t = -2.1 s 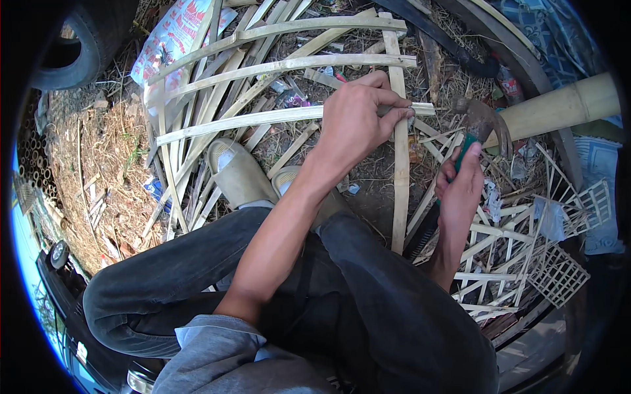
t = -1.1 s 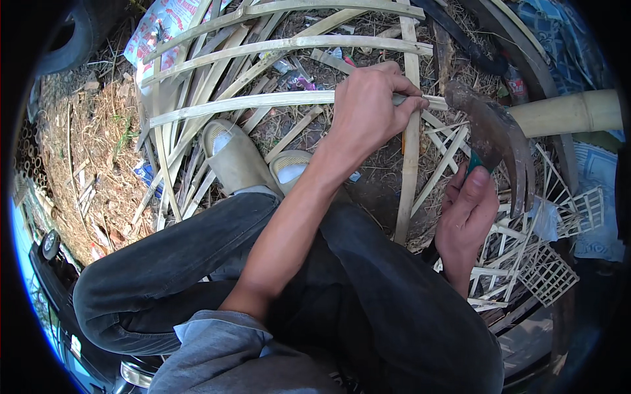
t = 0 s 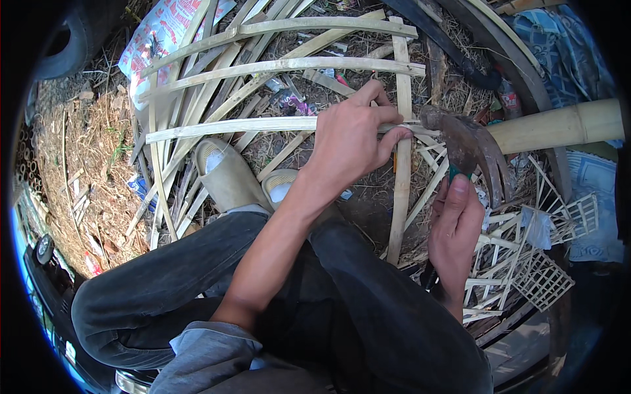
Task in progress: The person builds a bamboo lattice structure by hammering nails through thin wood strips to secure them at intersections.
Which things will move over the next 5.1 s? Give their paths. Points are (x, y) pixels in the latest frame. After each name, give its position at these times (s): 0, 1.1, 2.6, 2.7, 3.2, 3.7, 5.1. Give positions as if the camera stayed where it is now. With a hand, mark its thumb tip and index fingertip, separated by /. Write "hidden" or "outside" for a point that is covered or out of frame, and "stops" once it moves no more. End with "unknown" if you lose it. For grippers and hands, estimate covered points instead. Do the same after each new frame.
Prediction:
claw hammer with teal and black handle: (458, 174) (453, 165) (469, 167) (491, 170) (442, 180) (441, 176) (429, 181)
left hand: (405, 136)/(394, 123) (407, 127)/(397, 115) (409, 133)/(398, 119) (407, 131)/(397, 116) (397, 134)/(386, 109) (389, 140)/(378, 95) (409, 145)/(387, 105)
right hand: (459, 175)/(438, 195) (465, 166)/(446, 192) (476, 165)/(450, 189) (494, 162)/(464, 186) (394, 171)/(423, 185) (395, 173)/(424, 184) (390, 173)/(415, 186)

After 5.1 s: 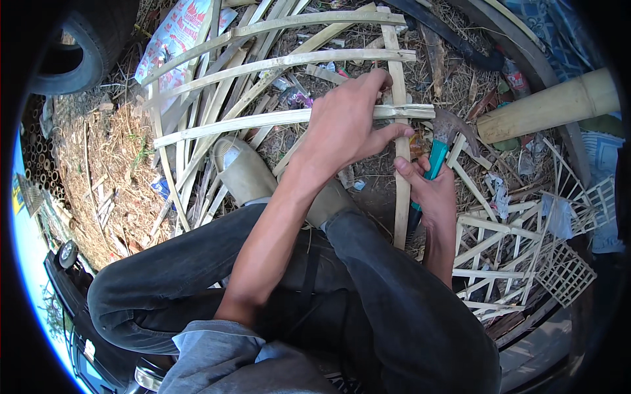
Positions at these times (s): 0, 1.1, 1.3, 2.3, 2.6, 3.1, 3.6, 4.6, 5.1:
claw hammer with teal and black handle: (434, 165) (431, 166) (433, 165) (465, 162) (454, 147) (475, 165) (475, 168) (468, 143) (438, 158)
bamboo lattice frame with three cross strips: (279, 115) (271, 117) (270, 118) (264, 110) (264, 112) (266, 111) (265, 112) (260, 111) (261, 104)
left hand: (407, 130)/(382, 93) (388, 106)/(349, 120) (392, 105)/(345, 128) (401, 98)/(353, 119) (396, 106)/(359, 108) (396, 106)/(351, 117) (399, 100)/(340, 122) (395, 95)/(341, 114) (383, 96)/(349, 105)
right hand: (394, 160)/(420, 171) (392, 160)/(419, 175) (394, 160)/(417, 172) (456, 152)/(442, 176) (458, 145)/(441, 173) (462, 152)/(437, 176) (455, 157)/(430, 183) (480, 138)/(453, 169) (399, 146)/(423, 167)

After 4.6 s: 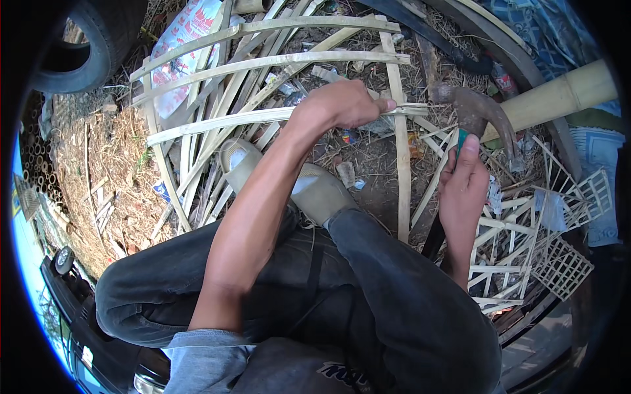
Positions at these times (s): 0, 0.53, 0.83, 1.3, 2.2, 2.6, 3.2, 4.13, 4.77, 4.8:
claw hammer with teal and black handle: (463, 141) (437, 156) (437, 151) (431, 160) (430, 154) (433, 154) (447, 164) (460, 135) (482, 155) (484, 154)
left hand: (398, 99)/(348, 117) (387, 101)/(356, 109) (384, 104)/(365, 95) (388, 128)/(383, 86) (407, 136)/(380, 97) (407, 134)/(372, 105) (406, 121)/(393, 108) (411, 120)/(397, 103) (408, 124)/(391, 107) (409, 124)/(392, 106)
right hand: (474, 136)/(451, 165) (401, 146)/(424, 165) (403, 142)/(425, 163) (401, 154)/(420, 171) (404, 145)/(417, 161) (406, 143)/(416, 162) (423, 151)/(429, 172) (450, 135)/(441, 155) (465, 154)/(450, 176) (471, 154)/(457, 177)

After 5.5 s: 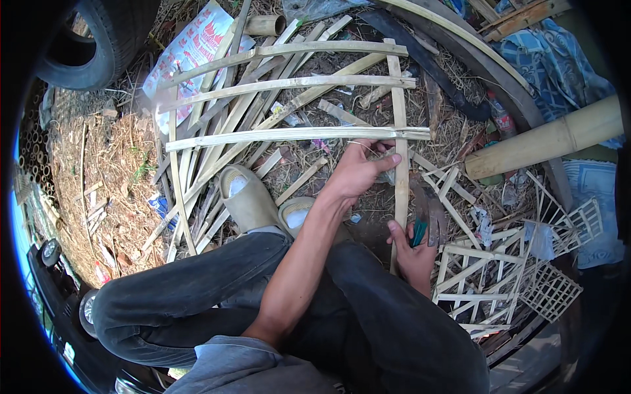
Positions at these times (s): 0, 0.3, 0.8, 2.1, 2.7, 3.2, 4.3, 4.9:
claw hammer with teal and black handle: (419, 233) (425, 236) (440, 225) (325, 191) (321, 174) stops
bamboo lattice frame with three cross strips: (288, 133) (290, 132) (284, 121) (291, 126) (291, 126) (295, 122) (353, 132) (324, 100)
left hand: (405, 161)/(399, 146) (410, 155)/(404, 135) (370, 111)/(372, 103) (63, 266)/(72, 228) (315, 150)/(315, 114) (296, 138)/(265, 105) (316, 109)/(328, 97) (273, 148)/(264, 132)
right hand: (394, 222)/(404, 227) (397, 222)/(412, 218) (409, 213)/(424, 226) (317, 195)/(323, 184) (401, 151)/(434, 135) (348, 136)/(369, 111) (382, 160)/(397, 138) (384, 138)/(386, 127)

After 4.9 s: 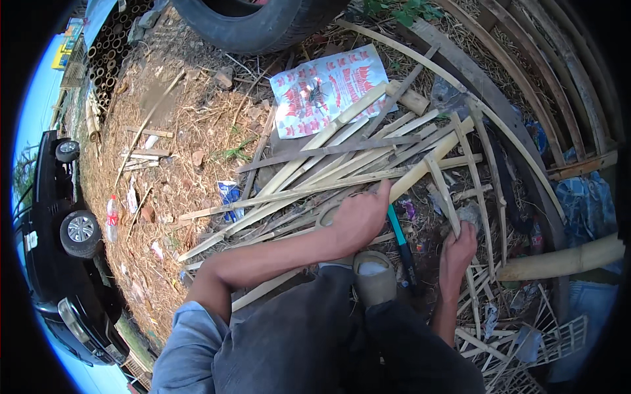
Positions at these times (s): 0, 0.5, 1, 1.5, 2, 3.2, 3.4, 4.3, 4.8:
bamboo lattice frame with three cross strips: (444, 192) (440, 195) (451, 219) (442, 235) (433, 226) (511, 161) (533, 155) (503, 161) hidden
left hand: (382, 205)/(380, 189) (391, 222)/(379, 197) (302, 249)/(287, 275) (278, 249)/(271, 271) (273, 243)/(266, 261) (259, 216)/(264, 256) (281, 174)/(282, 224) (477, 152)/(479, 134) unknown
right hand: (456, 230)/(461, 223) (450, 219)/(468, 217) (430, 203)/(439, 201) (426, 223)/(449, 214) (439, 323)/(446, 323) (494, 337)/(472, 346) (531, 303)/(508, 312) (495, 160)/(506, 153) unknown

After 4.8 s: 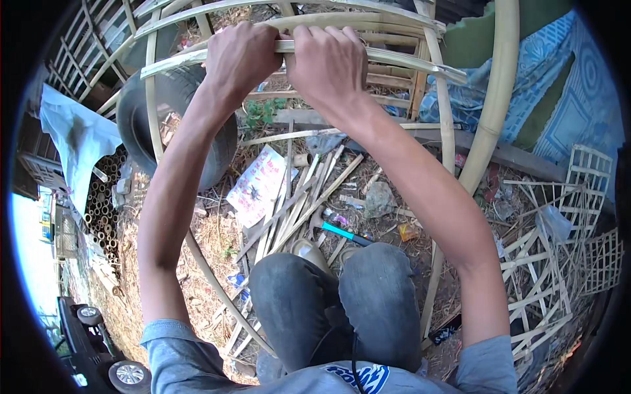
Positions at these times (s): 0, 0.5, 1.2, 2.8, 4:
bamboo lattice frame with three cross strips: (291, 47) outside outside outside outside
left hand: (268, 44)/(263, 39) outside unknown
right hand: (294, 44)/(298, 39) outside unknown

